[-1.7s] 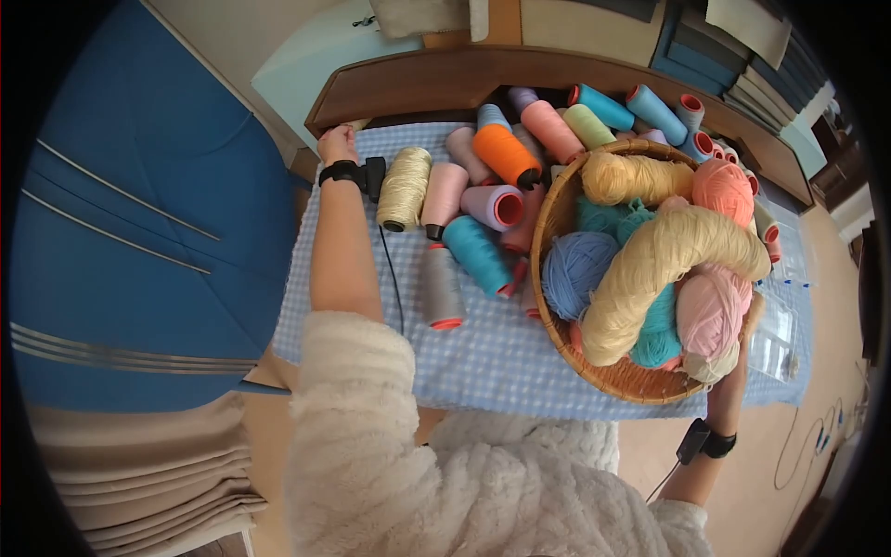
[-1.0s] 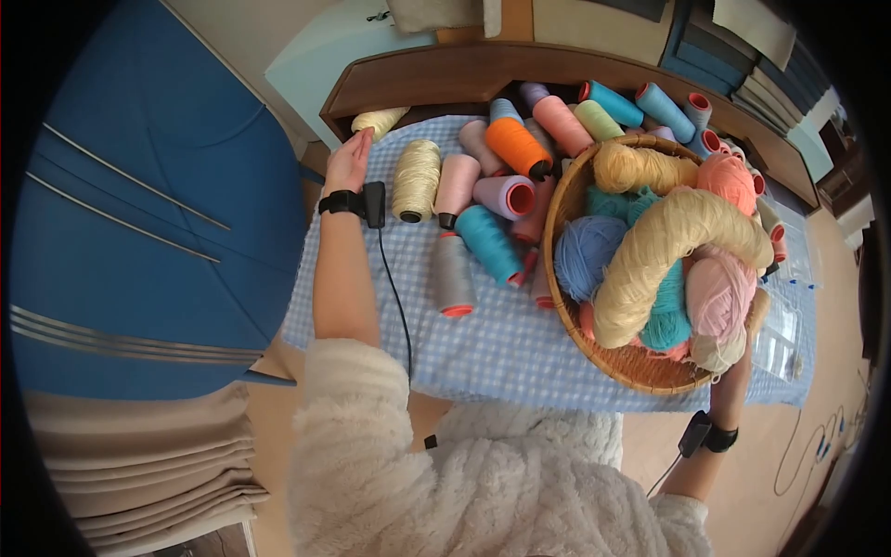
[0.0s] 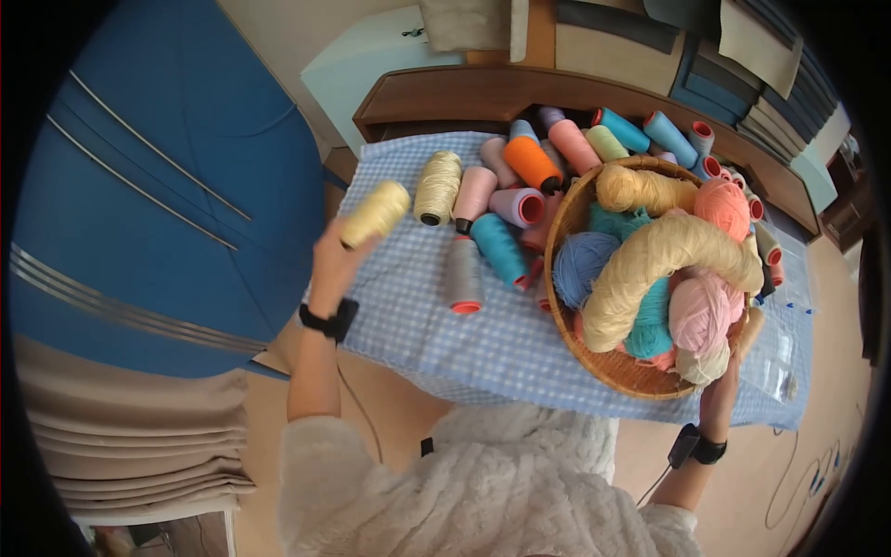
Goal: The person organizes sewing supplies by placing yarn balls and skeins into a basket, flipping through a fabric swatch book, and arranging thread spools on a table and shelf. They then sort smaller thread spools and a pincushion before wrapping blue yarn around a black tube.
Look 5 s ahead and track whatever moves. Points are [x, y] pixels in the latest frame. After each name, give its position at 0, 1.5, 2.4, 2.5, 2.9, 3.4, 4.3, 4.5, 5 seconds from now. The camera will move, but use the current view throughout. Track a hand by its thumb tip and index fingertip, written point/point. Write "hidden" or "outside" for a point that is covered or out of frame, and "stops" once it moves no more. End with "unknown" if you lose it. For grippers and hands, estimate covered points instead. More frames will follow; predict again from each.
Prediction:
wicker basket of yarn: [651, 276] [661, 295] [553, 192] [503, 167] [370, 184] [383, 200] stops
large pale yellow thread spool: [373, 214] [395, 252] [393, 240] [400, 236] [269, 316] [294, 320] [643, 343] [654, 345] [670, 346]
large shiny cream thread spool: [437, 188] [443, 162] [509, 344] [509, 344] [509, 344] [509, 344] [509, 344] [522, 326] [637, 280]
left hand: [377, 236]/[360, 220] [446, 147]/[435, 124] [415, 266]/[390, 227] [410, 266]/[386, 221] [273, 340]/[237, 316] [293, 349]/[263, 316] [518, 351]/[508, 290] [528, 357]/[519, 298] [625, 313]/[654, 246]
right hand: [729, 351]/[726, 329] [728, 378]/[731, 347] [684, 271]/[667, 241] [627, 233]/[610, 210] [427, 215]/[425, 190] [430, 234]/[433, 213] [629, 367]/[666, 315] [638, 369]/[673, 320] [671, 360]/[691, 327]

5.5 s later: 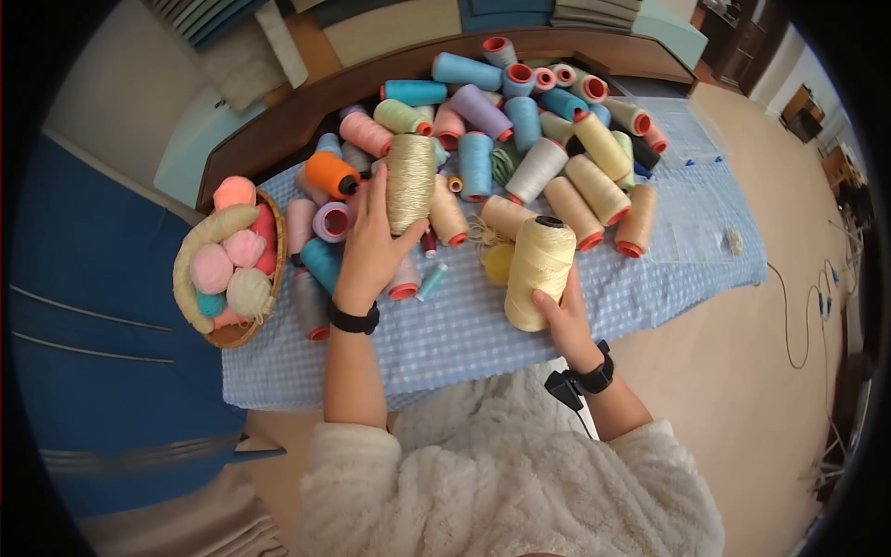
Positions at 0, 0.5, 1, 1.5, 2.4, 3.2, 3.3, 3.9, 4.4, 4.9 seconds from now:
large pale yellow thread spool: [539, 273] [523, 280] [519, 279] [522, 280] hidden [523, 282] stops
right hand: [529, 290]/[548, 241] [505, 306]/[530, 247] stops

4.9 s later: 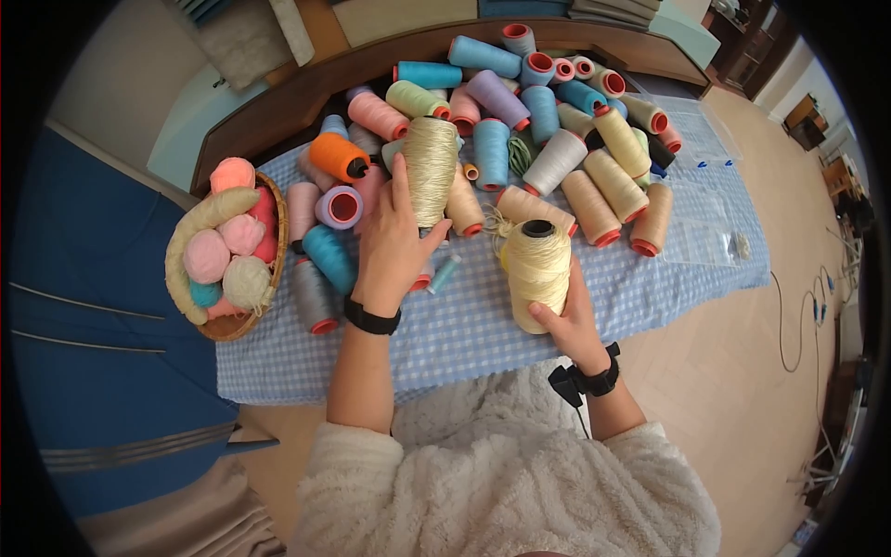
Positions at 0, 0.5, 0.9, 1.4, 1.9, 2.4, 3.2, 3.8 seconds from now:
large pale yellow thread spool: [539, 276] [564, 264] [508, 170] [500, 179] [500, 179] [507, 181] [514, 180] [517, 178]
large shiny cream thread spool: [430, 171] [428, 171] [424, 170] [425, 169] [434, 167] [461, 181] [425, 210] [425, 210]
orange thread spool: [340, 157] [340, 157] [340, 157] [340, 157] [340, 157] [340, 157] [353, 170] [336, 199]
left hand: [445, 223]/[396, 152] [447, 224]/[398, 154] [446, 222]/[397, 153] [447, 222]/[397, 153] [441, 222]/[391, 154] [463, 227]/[443, 168] [373, 179]/[354, 158] [355, 156]/[351, 134]
right hand: [525, 303]/[549, 241] [584, 274]/[567, 231] [567, 212]/[579, 154] [445, 413]/[423, 402] [489, 150]/[471, 140] [493, 172]/[484, 128] [502, 175]/[491, 159] [505, 171]/[495, 155]

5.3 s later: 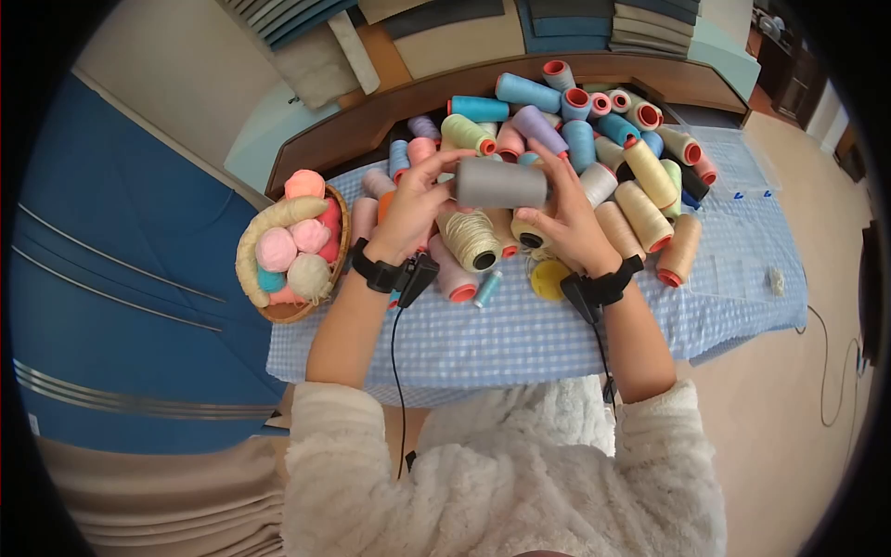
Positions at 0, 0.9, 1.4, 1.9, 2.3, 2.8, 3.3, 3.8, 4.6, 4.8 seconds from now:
large pale yellow thread spool: [533, 223] [531, 200] [529, 190] [530, 190] [529, 189] [546, 188] [555, 188] [554, 189] [553, 178] [554, 177]
grey thread spool with black core: [498, 184] [315, 90] [261, 133] [277, 142] stops
light green thread spool: [468, 135] [468, 135] [468, 135] [468, 135] [468, 135] [480, 141] [484, 127] [467, 100] [507, 168] [505, 169]
left hand: [456, 183]/[471, 150] [328, 106]/[313, 91] [268, 125]/[258, 130] [276, 139]/[259, 127] [277, 109]/[256, 98] [480, 142]/[509, 126] [494, 126]/[504, 97] [464, 86]/[459, 74] [515, 187]/[522, 164] [549, 124]/[546, 102]
right hand: [516, 208]/[529, 152] [515, 208]/[517, 155] [515, 205]/[514, 159] [516, 210]/[512, 167] [514, 206]/[508, 169] [519, 218]/[515, 194] [521, 217]/[521, 198] [523, 218]/[520, 199] [515, 227]/[512, 207] [517, 222]/[514, 203]

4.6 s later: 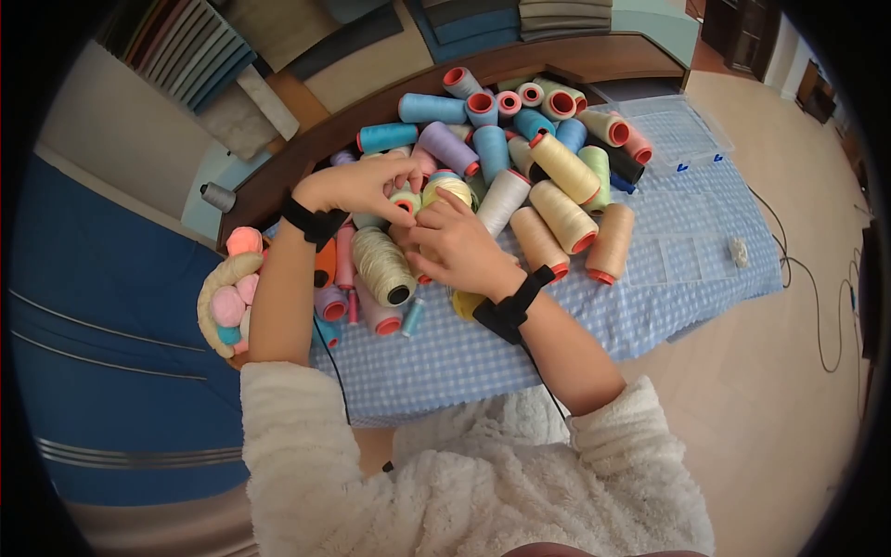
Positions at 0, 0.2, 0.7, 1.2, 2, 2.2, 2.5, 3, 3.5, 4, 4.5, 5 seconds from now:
large pale yellow thread spool: [445, 202] [446, 201] [451, 201] [442, 208] [432, 221] [432, 219] [430, 217] [425, 218] [427, 216] [432, 218] [440, 215] [449, 210]
grey thread spool with red core: [462, 82] [462, 82] [464, 81] [291, 125] [210, 179] [225, 181] [230, 181] [221, 186] stops
left hand: [408, 220]/[415, 193] [438, 145]/[438, 120] [455, 87]/[458, 64] [269, 123]/[278, 122] [224, 164]/[218, 167] [235, 168]/[228, 178] [233, 171]/[222, 167] [273, 182]/[265, 177] [268, 182]/[255, 185] [324, 156]/[326, 158] [368, 159]/[365, 162] [353, 166]/[345, 159]
right hand: [414, 260]/[407, 241] [414, 255]/[409, 237] [423, 245]/[419, 228] stops

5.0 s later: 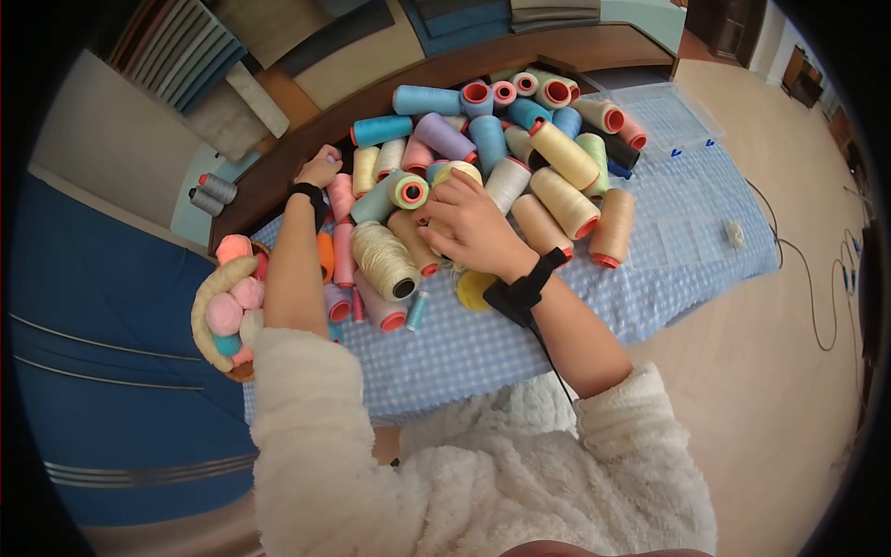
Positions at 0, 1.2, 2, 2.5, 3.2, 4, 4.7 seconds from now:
large pale yellow thread spool: [454, 199] [442, 207] [435, 208] [435, 206] [432, 208] [445, 205] [447, 202]
purple thread spool: [331, 157] [256, 186] [226, 162] [232, 153] [224, 174] stops
lavender thread spool: [445, 138] [445, 138] [445, 138] [445, 138] [445, 138] [445, 138] [393, 101]
left hand: [345, 162]/[337, 155] [258, 183]/[252, 173] [233, 181]/[233, 165] [255, 163]/[246, 153] [258, 179]/[249, 173] [372, 138]/[377, 108] [386, 128]/[375, 98]

